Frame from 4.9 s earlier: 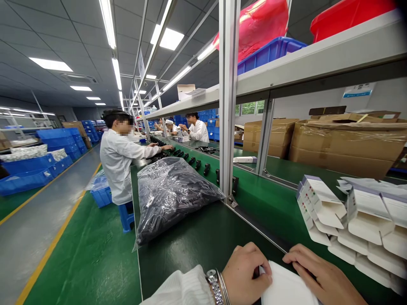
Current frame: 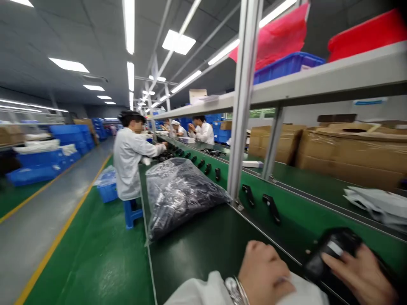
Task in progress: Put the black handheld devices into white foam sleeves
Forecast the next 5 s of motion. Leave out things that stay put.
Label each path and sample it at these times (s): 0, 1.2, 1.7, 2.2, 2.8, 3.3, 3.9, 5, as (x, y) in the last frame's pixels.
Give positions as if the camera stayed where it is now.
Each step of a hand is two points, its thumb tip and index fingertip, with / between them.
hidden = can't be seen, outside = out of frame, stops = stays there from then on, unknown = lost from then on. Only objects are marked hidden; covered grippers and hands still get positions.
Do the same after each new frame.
white foam sleeve: (305, 293) (319, 304) outside outside outside outside hidden hidden
black handheld device: hidden (281, 202) (311, 222) (310, 226) hidden hidden hidden hidden
white foam sleeve: hidden hidden outside outside (289, 293) (351, 260) (371, 260) (371, 260)
black handheld device: hidden hidden hidden hidden hidden hidden (261, 197) (289, 257)
white foam sleeve: hidden hidden hidden hidden hidden (290, 281) (290, 281) (299, 303)
left hand: (293, 285)/(286, 280) (280, 248)/(280, 256) (281, 266)/(279, 265) (283, 256)/(285, 267) (274, 248)/(276, 257) (272, 276)/(268, 266) (269, 263)/(266, 269) (283, 254)/(282, 261)
right hand: (317, 253)/(331, 231) (302, 258)/(289, 264) (306, 222)/(304, 216) (305, 227)/(315, 211) (284, 267)/(276, 274) (322, 220)/(321, 222) (264, 207)/(262, 198) (295, 252)/(283, 253)

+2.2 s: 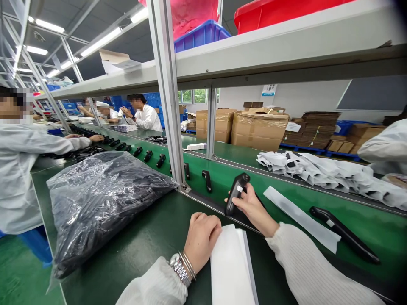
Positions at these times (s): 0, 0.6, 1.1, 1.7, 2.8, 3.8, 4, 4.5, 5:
white foam sleeve: (229, 267) (219, 261) (258, 208) (267, 204) (267, 204) (267, 204) hidden hidden hidden
black handheld device: hidden hidden hidden (205, 179) (221, 228) hidden hidden hidden hidden
white foam sleeve: hidden hidden (223, 246) (223, 246) (227, 263) (258, 196) stops
black handheld device: hidden hidden hidden hidden hidden (198, 175) (200, 175) (235, 199) (236, 200)
white foam sleeve: hidden hidden hidden hidden hidden (217, 241) (217, 241) (217, 241) (233, 266)
left hand: (218, 227)/(221, 234) (210, 225)/(212, 232) (213, 246)/(209, 240) (210, 236)/(208, 242) (216, 227)/(216, 233) (217, 245)/(212, 236) (214, 244)/(211, 241) (212, 232)/(212, 241) (217, 232)/(215, 239)
right hand: (233, 196)/(239, 180) (216, 240)/(211, 248) (243, 185)/(243, 186) (207, 188)/(206, 180) (224, 221)/(217, 225) (198, 185)/(197, 178) (201, 180)/(200, 180) (233, 202)/(242, 183) (235, 204)/(245, 182)

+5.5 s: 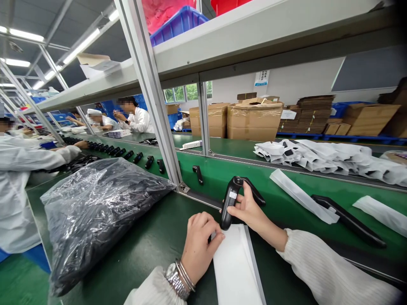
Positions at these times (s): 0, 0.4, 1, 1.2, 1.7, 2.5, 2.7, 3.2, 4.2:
black handheld device: (231, 202) (216, 229) hidden hidden hidden hidden hidden hidden hidden
white foam sleeve: (234, 265) (223, 268) (251, 210) (248, 191) (354, 211) stops
black handheld device: hidden hidden hidden hidden (194, 173) (234, 198) (235, 199) (219, 226) hidden
white foam sleeve: hidden hidden (232, 261) (232, 261) (232, 261) (232, 261) (235, 264) (228, 265) (236, 179)
left hand: (220, 234)/(220, 238) (210, 224)/(211, 230) (213, 230)/(209, 230) (213, 237)/(212, 239) (219, 250)/(210, 245) (218, 231)/(216, 240) (218, 231)/(220, 238) (215, 228)/(216, 235) (215, 228)/(217, 233)
right hand: (228, 206)/(239, 180) (215, 244)/(213, 232) (241, 178)/(241, 187) (237, 175)/(235, 172) (195, 182)/(195, 181) (237, 195)/(241, 178) (234, 198)/(242, 177) (222, 222)/(217, 227) (231, 192)/(226, 189)

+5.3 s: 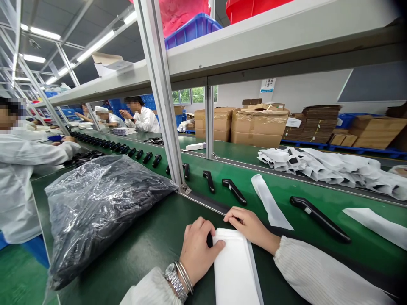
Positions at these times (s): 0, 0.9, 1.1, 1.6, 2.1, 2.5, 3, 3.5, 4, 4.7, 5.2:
black handheld device: (209, 180) (228, 191) (234, 207) hidden hidden hidden hidden hidden hidden hidden hidden
white foam sleeve: (234, 267) (234, 267) (234, 272) (221, 271) (236, 190) (367, 218) stops
black handheld device: hidden hidden hidden hidden (190, 174) (194, 174) (221, 195) (235, 209) (223, 226) hidden hidden
white foam sleeve: hidden hidden hidden hidden (228, 267) (228, 267) (228, 267) (231, 276) (222, 272) (231, 188) (247, 186)
left hand: (218, 242)/(215, 240) (218, 233)/(220, 241) (222, 238)/(222, 242) (209, 224)/(211, 232) (220, 243)/(215, 242) (219, 238)/(216, 249) (223, 242)/(219, 245) (221, 239)/(225, 245) (222, 238)/(224, 245) (212, 226)/(215, 227) (215, 231)/(219, 232)
right hand: (231, 217)/(226, 223) (227, 192)/(232, 177) (231, 208)/(241, 185) (216, 237)/(225, 245) (229, 169)/(227, 163) (193, 181)/(194, 177) (227, 202)/(230, 184) (236, 215)/(247, 185) (231, 231)/(222, 218) (234, 168)/(232, 168) (233, 218)/(225, 218)

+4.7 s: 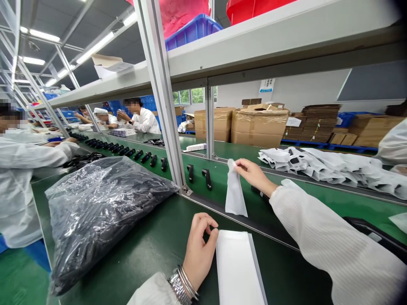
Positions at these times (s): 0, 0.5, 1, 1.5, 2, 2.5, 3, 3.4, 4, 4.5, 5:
white foam sleeve: (235, 191) (349, 233) stops
black handheld device: hidden hidden hidden (223, 183) (223, 183) (223, 183) (233, 182) (240, 201) (224, 239) hidden hidden
white foam sleeve: (238, 268) (238, 268) (238, 268) (238, 268) (238, 268) (238, 268) (238, 268) (236, 278) (229, 286) (267, 260) (383, 217)
black handheld device: hidden hidden hidden hidden hidden hidden hidden hidden (191, 174) (191, 174) (223, 182)
left hand: (215, 228)/(218, 230) (218, 233)/(222, 235) (219, 233)/(223, 236) (219, 235)/(224, 238) (225, 250)/(227, 241) (221, 242)/(223, 248) (221, 241)/(221, 246) (219, 237)/(226, 239) (221, 235)/(222, 244) (216, 232)/(214, 238) (221, 239)/(220, 252)
right hand: (236, 169)/(234, 169) (236, 220)/(227, 220) (245, 209)/(239, 211) (241, 217)/(235, 224) (241, 217)/(236, 224) (241, 217)/(235, 222) (236, 186)/(237, 178) (239, 202)/(249, 182) (222, 240)/(217, 237) (242, 207)/(245, 217) (230, 188)/(229, 181)

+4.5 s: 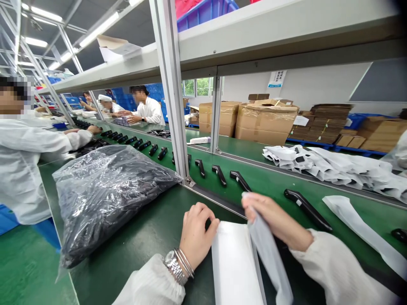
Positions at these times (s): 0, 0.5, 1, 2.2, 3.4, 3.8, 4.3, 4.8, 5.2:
white foam sleeve: (268, 250) (391, 218) (391, 218) (391, 218) (391, 218) (391, 218) hidden hidden hidden
black handheld device: (219, 175) (226, 176) (237, 192) hidden hidden hidden hidden hidden hidden
white foam sleeve: (234, 264) (234, 264) (237, 261) (331, 208) stops
white foam sleeve: hidden hidden hidden (238, 259) (227, 261) (252, 183) (277, 189) stops
black handheld device: hidden hidden hidden hidden hidden (201, 167) (207, 167) (232, 195) hidden
left hand: (218, 221)/(216, 227) (222, 229)/(220, 240) (225, 232)/(224, 235) (222, 231)/(222, 239) (214, 215)/(216, 221) (217, 231)/(214, 232) (224, 227)/(220, 237) (224, 228)/(221, 230) (216, 218)/(216, 224)
right hand: (246, 199)/(248, 209) (232, 182)/(232, 175) (235, 197)/(242, 176) (219, 179)/(219, 170) (223, 229)/(231, 235) (250, 162)/(248, 164) (203, 174)/(204, 171) (231, 201)/(236, 179) (222, 226)/(220, 238)

